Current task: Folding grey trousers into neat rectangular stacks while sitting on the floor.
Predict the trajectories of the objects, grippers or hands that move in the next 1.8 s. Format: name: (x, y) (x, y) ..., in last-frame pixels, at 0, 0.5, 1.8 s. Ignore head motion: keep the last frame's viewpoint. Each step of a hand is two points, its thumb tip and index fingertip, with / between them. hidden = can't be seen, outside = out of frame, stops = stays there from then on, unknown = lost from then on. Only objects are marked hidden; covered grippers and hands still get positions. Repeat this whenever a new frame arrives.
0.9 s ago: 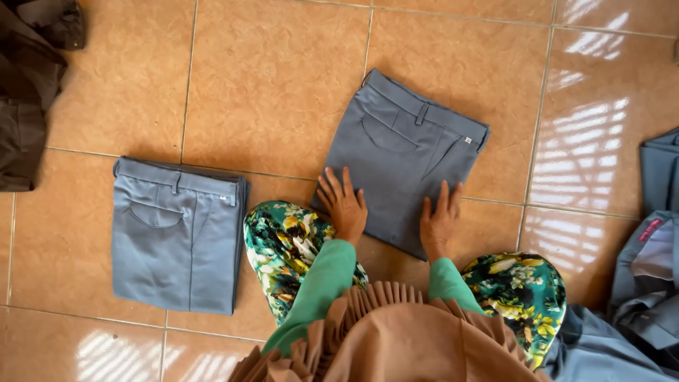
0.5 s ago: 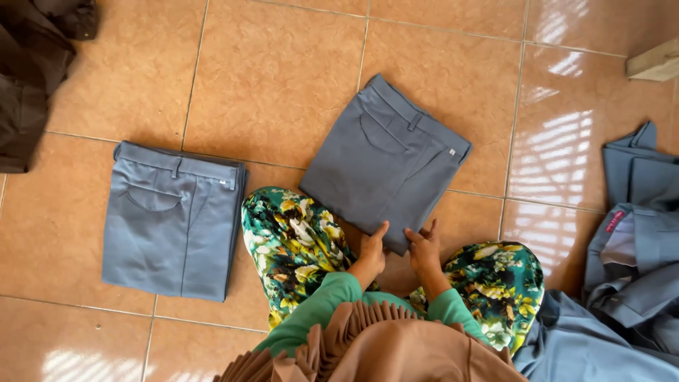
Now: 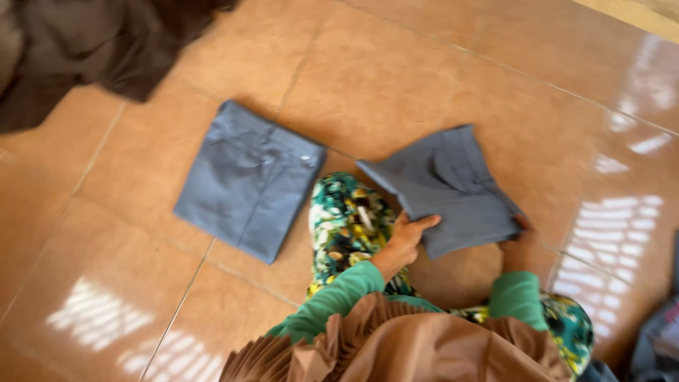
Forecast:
folded grey trousers: (448, 193) (289, 145) (245, 181)
left hand: (441, 218)/(426, 205) (265, 191)/(257, 179) (292, 178)/(271, 159)
right hand: (497, 231)/(517, 213) (364, 94)/(371, 85) (301, 178)/(298, 148)

